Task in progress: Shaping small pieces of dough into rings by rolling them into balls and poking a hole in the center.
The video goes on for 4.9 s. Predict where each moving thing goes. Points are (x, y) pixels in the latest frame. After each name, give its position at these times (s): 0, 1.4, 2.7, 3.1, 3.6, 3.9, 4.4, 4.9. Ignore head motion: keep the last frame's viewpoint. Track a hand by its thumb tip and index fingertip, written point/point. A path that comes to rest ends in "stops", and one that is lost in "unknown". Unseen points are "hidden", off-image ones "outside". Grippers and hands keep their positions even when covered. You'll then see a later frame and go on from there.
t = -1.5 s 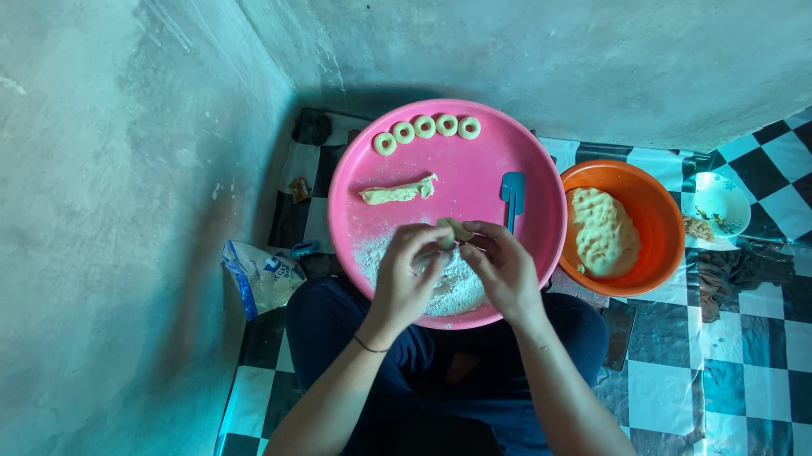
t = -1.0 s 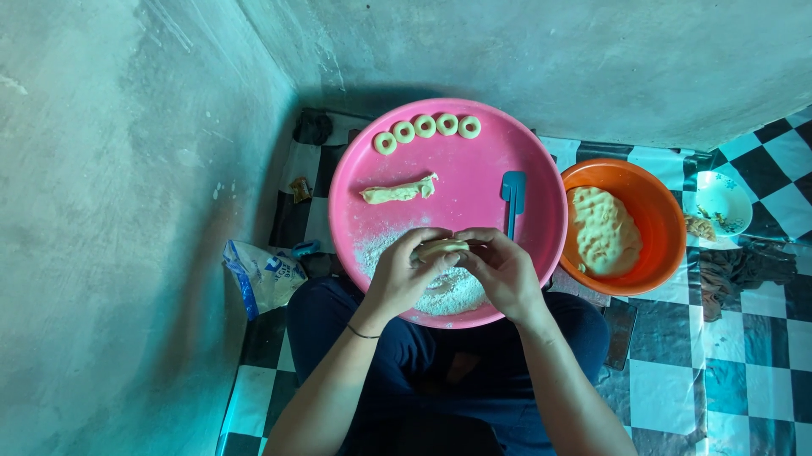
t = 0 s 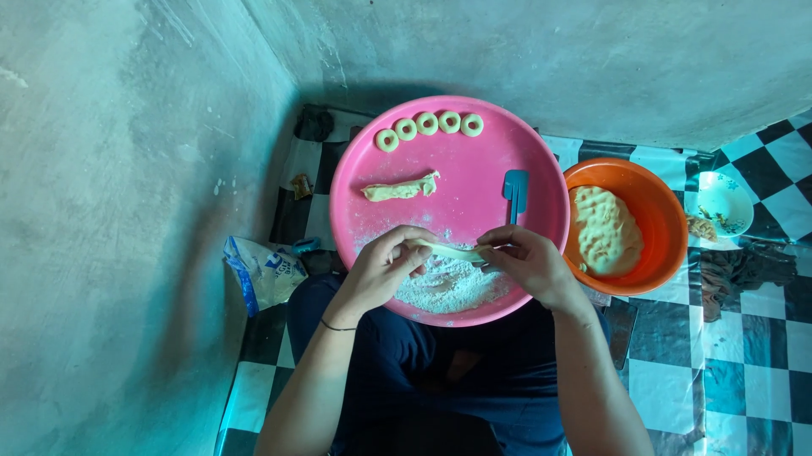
left hand: (430, 251)/(434, 240) (396, 209)/(416, 239) (404, 242)/(459, 222) (412, 240)/(457, 223) (403, 227)/(445, 207) (403, 225)/(447, 209) (422, 251)/(466, 238) (390, 226)/(424, 201)
right hand: (483, 256)/(482, 241) (424, 283)/(411, 271) (393, 289)/(401, 218) (410, 270)/(420, 210) (391, 340)/(395, 262) (393, 326)/(404, 245) (430, 273)/(435, 206) (389, 315)/(399, 241)

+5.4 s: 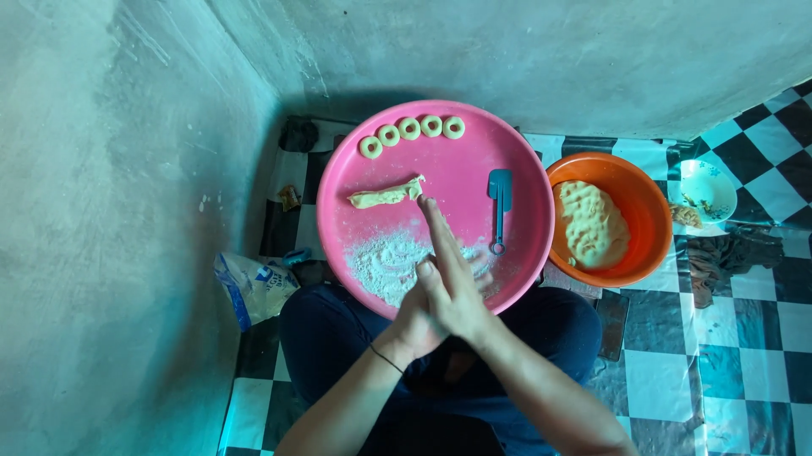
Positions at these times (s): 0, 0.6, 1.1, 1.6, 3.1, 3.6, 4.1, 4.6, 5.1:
left hand: (391, 241)/(422, 216) (406, 238)/(439, 218) (404, 232)/(450, 218) (421, 256)/(436, 217) (398, 211)/(429, 191) (410, 213)/(442, 197) (402, 226)/(442, 214) (422, 239)/(452, 227) (381, 228)/(425, 217)
right hand: (424, 267)/(426, 205) (423, 269)/(429, 208) (398, 318)/(409, 240) (429, 266)/(437, 203) (391, 273)/(394, 224) (402, 243)/(415, 198) (410, 255)/(411, 217) (390, 297)/(385, 247) (416, 275)/(406, 249)

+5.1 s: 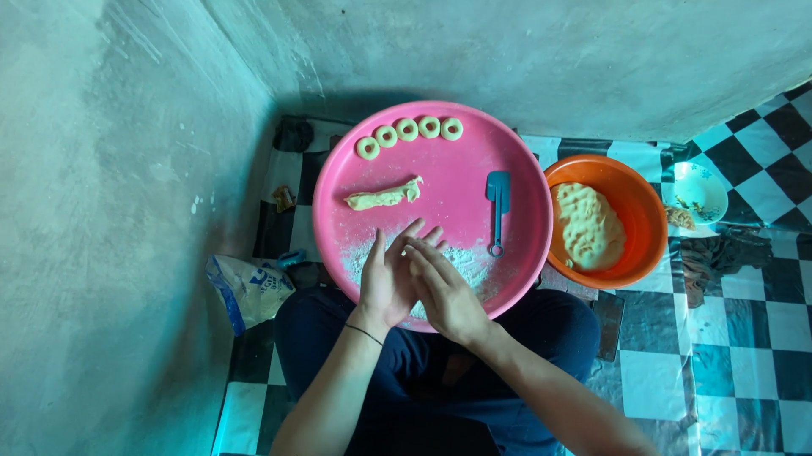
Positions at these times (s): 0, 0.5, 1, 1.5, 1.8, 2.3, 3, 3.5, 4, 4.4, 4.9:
left hand: (378, 228)/(422, 216) (323, 232)/(318, 220) (338, 235)/(326, 230) (335, 233)/(325, 227) (333, 233)/(324, 227) (323, 233)/(310, 209) (432, 229)/(417, 216) stops
right hand: (413, 276)/(403, 249) (459, 208)/(463, 188) (446, 225)/(445, 202) (456, 213)/(448, 199) (451, 207)/(454, 184) (451, 216)/(446, 198) (447, 209)/(442, 199) (466, 192)/(466, 163) (435, 223)/(430, 202) (436, 208)/(435, 188) (433, 217)/(425, 192)

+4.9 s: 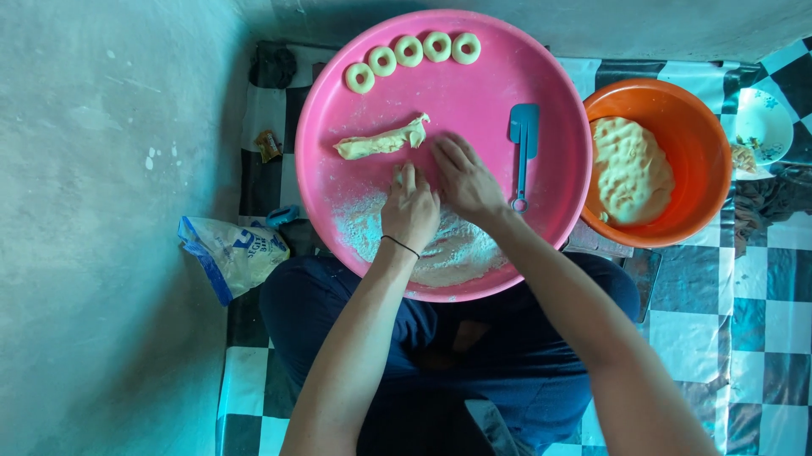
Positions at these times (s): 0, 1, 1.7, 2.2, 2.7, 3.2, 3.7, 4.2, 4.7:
right hand: (440, 175)/(431, 145) (454, 172)/(449, 155) (436, 151)/(435, 127) (432, 167)/(427, 143) (445, 178)/(430, 152) (464, 168)/(454, 146) (460, 159)/(466, 134) (459, 143)/(472, 120) (446, 140)/(454, 119)

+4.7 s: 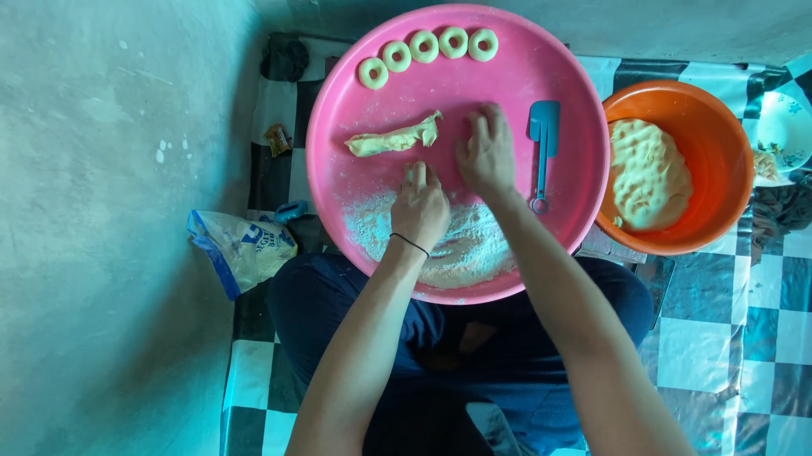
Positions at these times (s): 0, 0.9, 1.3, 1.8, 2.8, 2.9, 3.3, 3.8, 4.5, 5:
small piece of dough: (481, 144) (477, 143) (484, 144) (479, 134) hidden hidden hidden (467, 155) (493, 138) (533, 141)
left hand: (439, 192)/(431, 171) (440, 192)/(431, 170) (442, 192)/(431, 171) (439, 192)/(433, 170) (437, 190)/(432, 168) (435, 189)/(430, 168) (436, 192)/(431, 168) (435, 193)/(432, 168) (438, 193)/(433, 169) (443, 171)/(440, 159)
right hand: (457, 139)/(467, 117) (452, 140)/(480, 96) (469, 141)/(485, 111) (462, 131)/(480, 101) (443, 157)/(446, 128) (445, 182)/(443, 159) (447, 170)/(449, 147) (449, 183)/(454, 163) (482, 144)/(492, 117) (527, 140)/(535, 122)

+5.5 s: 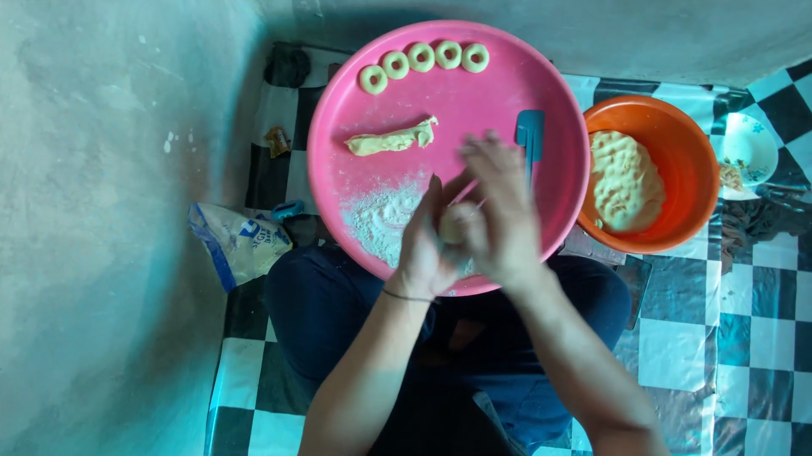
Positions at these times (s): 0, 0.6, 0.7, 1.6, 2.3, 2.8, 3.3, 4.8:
small piece of dough: (454, 224) hidden hidden (408, 200) hidden hidden (413, 212) (439, 220)
left hand: (434, 181)/(473, 171) (378, 177)/(428, 164) (391, 196)/(456, 186) (372, 176)/(404, 166) (367, 170)/(428, 139) (398, 190)/(446, 182) (392, 181)/(419, 175) (386, 178)/(442, 159)
right hand: (454, 206)/(460, 148) (405, 256)/(403, 205) (403, 226)/(414, 164) (463, 239)/(460, 217) (393, 311)/(382, 255) (429, 220)/(430, 173) (435, 240)/(436, 205) (438, 217)/(431, 176)

